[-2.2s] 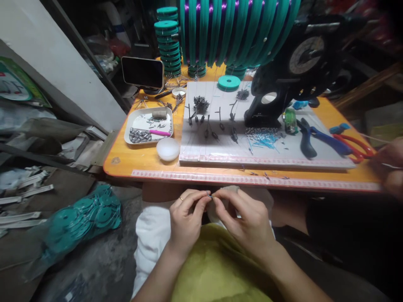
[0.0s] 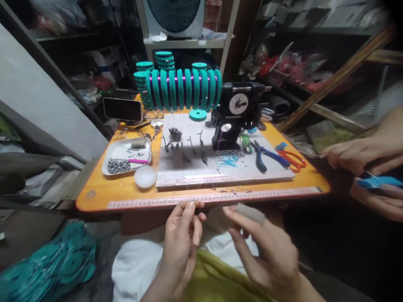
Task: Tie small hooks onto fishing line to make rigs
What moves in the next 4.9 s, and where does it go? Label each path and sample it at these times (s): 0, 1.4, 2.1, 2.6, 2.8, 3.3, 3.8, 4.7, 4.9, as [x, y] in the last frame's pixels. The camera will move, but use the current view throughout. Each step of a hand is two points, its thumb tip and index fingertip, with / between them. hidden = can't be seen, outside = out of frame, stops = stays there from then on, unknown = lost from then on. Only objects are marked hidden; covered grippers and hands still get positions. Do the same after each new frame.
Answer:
small metal swivel hook: [194, 202] [197, 194] [196, 188] [203, 191] [202, 192] [202, 192] [199, 191] [199, 196] [201, 197]
thin purple fishing line: [220, 151] [213, 151] [216, 152] [219, 154] [219, 155] [214, 152] [213, 149] [211, 156] [212, 157]
left hand: [197, 201]/[198, 204] [203, 191]/[203, 200] [194, 188]/[200, 191] [203, 191]/[203, 193] [203, 192]/[204, 196] [203, 192]/[199, 202] [200, 193]/[201, 201] [199, 194]/[199, 203] [199, 198]/[202, 205]
right hand: [235, 225]/[226, 210] [217, 200]/[192, 185] [203, 188]/[201, 191] [208, 191]/[205, 193] [208, 191]/[206, 194] [215, 189]/[200, 184] [208, 190]/[196, 190] [204, 201]/[201, 201] [215, 202]/[202, 199]

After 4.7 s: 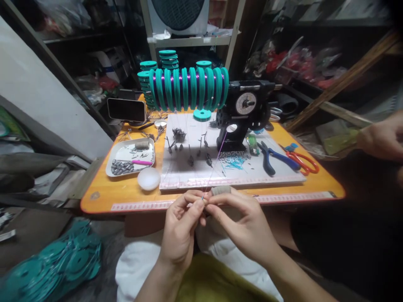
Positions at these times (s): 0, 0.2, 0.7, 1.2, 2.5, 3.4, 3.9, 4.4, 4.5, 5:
small metal swivel hook: [205, 201] [207, 203] [214, 205] [221, 207] [239, 215] [228, 211] [220, 209] [224, 205] [224, 209] [229, 212]
thin purple fishing line: [217, 159] [219, 160] [228, 150] [226, 162] [237, 170] [232, 153] [232, 155] [232, 157] [229, 158] [231, 164]
left hand: [205, 199]/[205, 209] [204, 203]/[208, 210] [205, 208]/[212, 209] [222, 208]/[221, 218] [238, 218]/[240, 226] [218, 213]/[224, 220] [228, 207]/[222, 220] [229, 204]/[222, 216] [229, 207]/[224, 218] [230, 211]/[230, 224]
right hand: [209, 206]/[206, 207] [222, 209]/[208, 205] [204, 186]/[198, 190] [231, 208]/[222, 211] [257, 224]/[250, 236] [227, 199]/[213, 202] [222, 220]/[224, 225] [227, 223]/[224, 232] [240, 241]/[241, 250] [249, 223]/[237, 218]

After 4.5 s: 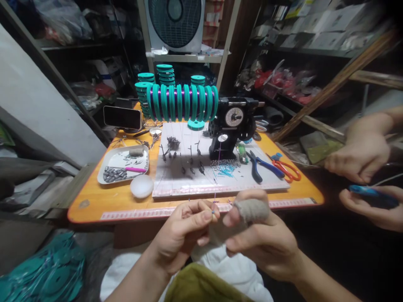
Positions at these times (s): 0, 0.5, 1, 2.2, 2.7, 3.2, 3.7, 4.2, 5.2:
thin purple fishing line: [218, 166] [221, 172] [222, 163] [222, 162] [221, 158] [224, 162] [221, 163] [223, 161] [224, 162]
left hand: [217, 212]/[213, 222] [219, 216]/[219, 229] [203, 215]/[212, 214] [208, 211]/[209, 221] [211, 216]/[209, 227] [213, 217]/[211, 227] [212, 211]/[207, 226] [207, 217]/[209, 226] [211, 217]/[211, 227]
right hand: [227, 244]/[227, 253] [237, 228]/[225, 223] [224, 207]/[209, 210] unknown

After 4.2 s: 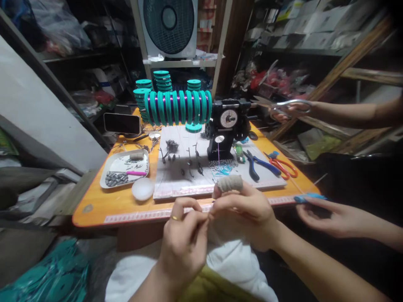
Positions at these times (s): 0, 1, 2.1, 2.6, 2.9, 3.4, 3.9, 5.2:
small metal swivel hook: [208, 216] [209, 215] [215, 217] [208, 216] [205, 216] [206, 217] [203, 214] [200, 210]
thin purple fishing line: [219, 162] [220, 163] [220, 166] [221, 161] [213, 168] [212, 173] [214, 167] [212, 161]
left hand: [206, 216]/[208, 225] [210, 216]/[210, 226] [213, 215]/[210, 227] [206, 226]/[220, 225] [203, 218]/[205, 225] [206, 216]/[204, 227] [195, 222]/[205, 218] [198, 208]/[197, 218]

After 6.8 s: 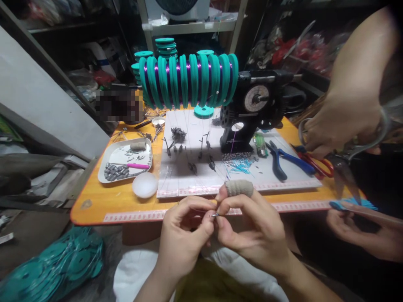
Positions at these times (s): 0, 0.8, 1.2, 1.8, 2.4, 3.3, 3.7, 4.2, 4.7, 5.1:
small metal swivel hook: [214, 216] [215, 213] [215, 216] [211, 213] [212, 219] [206, 248] [178, 260] [187, 244] [202, 231] [203, 224]
thin purple fishing line: [231, 155] [231, 155] [231, 159] [232, 158] [230, 160] [229, 166] [217, 170] [221, 166] [227, 163] [225, 162]
left hand: [218, 212]/[216, 212] [209, 214]/[217, 212] [213, 218]/[213, 211] [181, 210]/[182, 207] [194, 222]/[207, 217] [202, 240]/[204, 247] [162, 249]/[153, 255] [180, 242]/[180, 231] [197, 225]/[200, 234] [197, 220]/[203, 229]
right hand: [221, 215]/[220, 215] [222, 212]/[220, 215] [210, 218]/[208, 214] [221, 213]/[215, 216] [218, 219]/[212, 220] [216, 245]/[209, 257] [196, 253]/[183, 270] [198, 241]/[195, 251] [209, 230]/[206, 236] [210, 226]/[209, 231]

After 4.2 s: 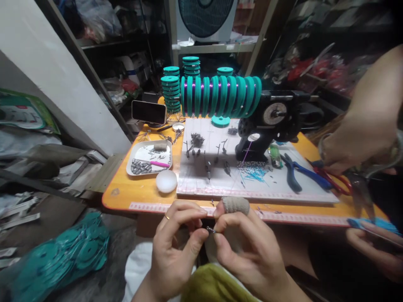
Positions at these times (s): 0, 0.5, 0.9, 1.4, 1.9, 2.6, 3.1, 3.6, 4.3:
small metal swivel hook: [210, 230] [223, 222] [223, 216] [225, 223] [223, 236] [219, 239] [206, 236] [214, 221] [221, 220]
pink needle tool: [159, 164] [159, 164] [159, 164] [159, 164] [159, 164] [159, 164] [160, 165] [140, 189] hidden
left hand: [203, 229]/[205, 218] [218, 216]/[221, 225] [219, 212]/[223, 221] [222, 222]/[228, 225] [224, 234]/[227, 229] [216, 233]/[222, 230] [151, 164]/[157, 162] [146, 182]/[138, 189] [206, 242]/[210, 217]
right hand: [219, 230]/[218, 236] [229, 221]/[227, 225] [229, 219]/[229, 223] [228, 225]/[232, 226] [229, 239]/[230, 241] [224, 236]/[225, 241] [217, 236]/[216, 243] [221, 222]/[222, 226] [227, 222]/[227, 225]

